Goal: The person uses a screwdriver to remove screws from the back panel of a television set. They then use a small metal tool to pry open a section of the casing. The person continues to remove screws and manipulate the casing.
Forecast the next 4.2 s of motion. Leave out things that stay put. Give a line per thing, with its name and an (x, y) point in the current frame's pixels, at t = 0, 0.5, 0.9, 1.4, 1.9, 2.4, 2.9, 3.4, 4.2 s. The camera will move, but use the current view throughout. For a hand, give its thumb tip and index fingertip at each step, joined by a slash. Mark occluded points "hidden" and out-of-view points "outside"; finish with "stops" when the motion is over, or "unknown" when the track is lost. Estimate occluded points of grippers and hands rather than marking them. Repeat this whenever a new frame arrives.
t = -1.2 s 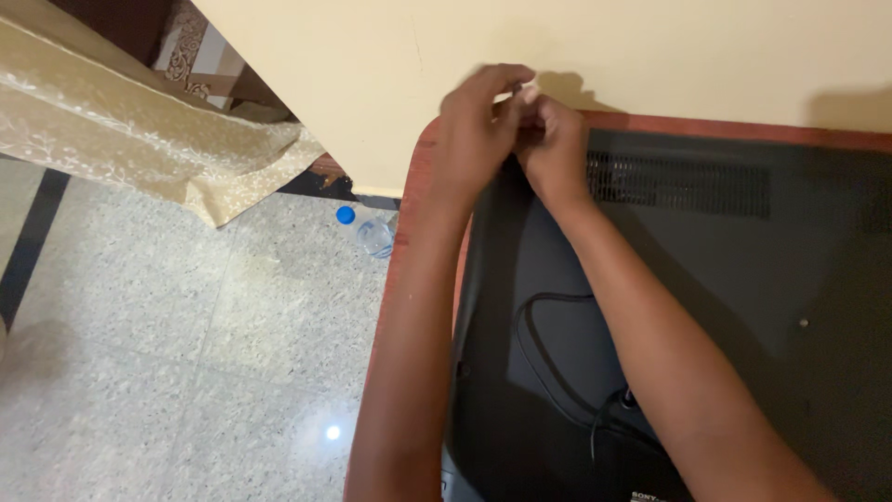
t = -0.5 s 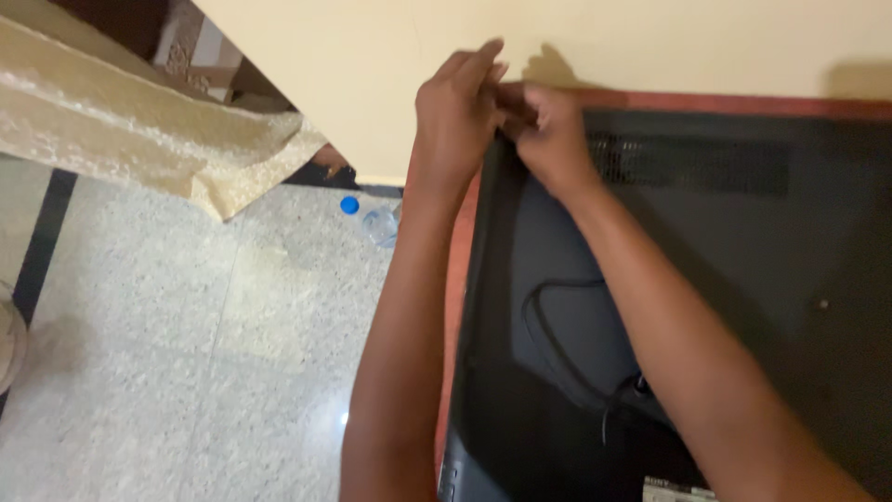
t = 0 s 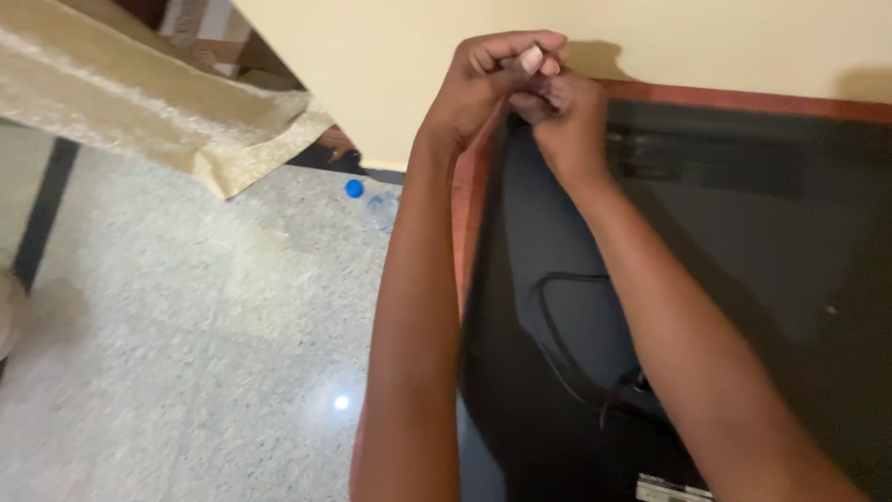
small thin metal tool: (541, 70) (513, 78) (540, 79) (515, 291) (512, 296) (490, 297) outside outside outside
left hand: (538, 67)/(556, 52) (492, 66)/(509, 30) (445, 342)/(434, 310) (482, 371)/(463, 323) (479, 367)/(467, 325) (457, 345)/(451, 322) (556, 434)/(518, 387) (555, 440)/(528, 402) (555, 445)/(534, 405)
right hand: (521, 101)/(518, 85) (510, 98)/(523, 92) (524, 92)/(530, 94) (498, 296)/(502, 288) (495, 303)/(497, 293) (474, 307)/(489, 301) outside outside outside

